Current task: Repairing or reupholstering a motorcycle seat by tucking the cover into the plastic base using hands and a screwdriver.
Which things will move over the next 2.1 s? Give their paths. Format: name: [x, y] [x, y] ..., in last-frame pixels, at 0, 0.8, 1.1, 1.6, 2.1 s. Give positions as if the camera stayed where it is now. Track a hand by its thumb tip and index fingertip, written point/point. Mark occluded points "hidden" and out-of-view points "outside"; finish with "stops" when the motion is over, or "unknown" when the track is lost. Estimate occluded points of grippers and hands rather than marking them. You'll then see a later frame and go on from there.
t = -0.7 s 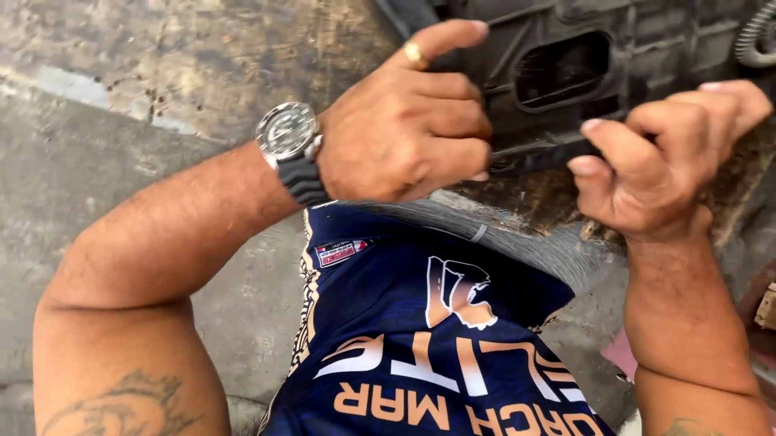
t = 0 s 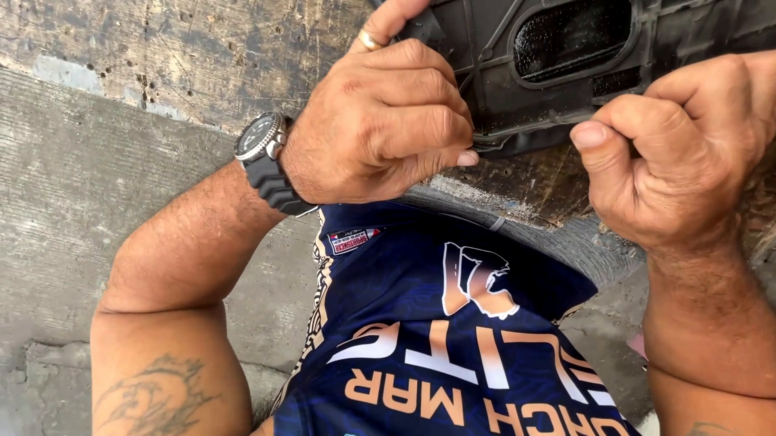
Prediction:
left hand: [483, 152]/[464, 146] [486, 132]/[491, 130] [485, 154]/[503, 144] [501, 151]/[505, 140] [502, 161]/[509, 141]
right hand: [585, 124]/[602, 119] [586, 108]/[606, 127] [590, 103]/[606, 123] [579, 97]/[602, 122] [574, 145]/[587, 121]

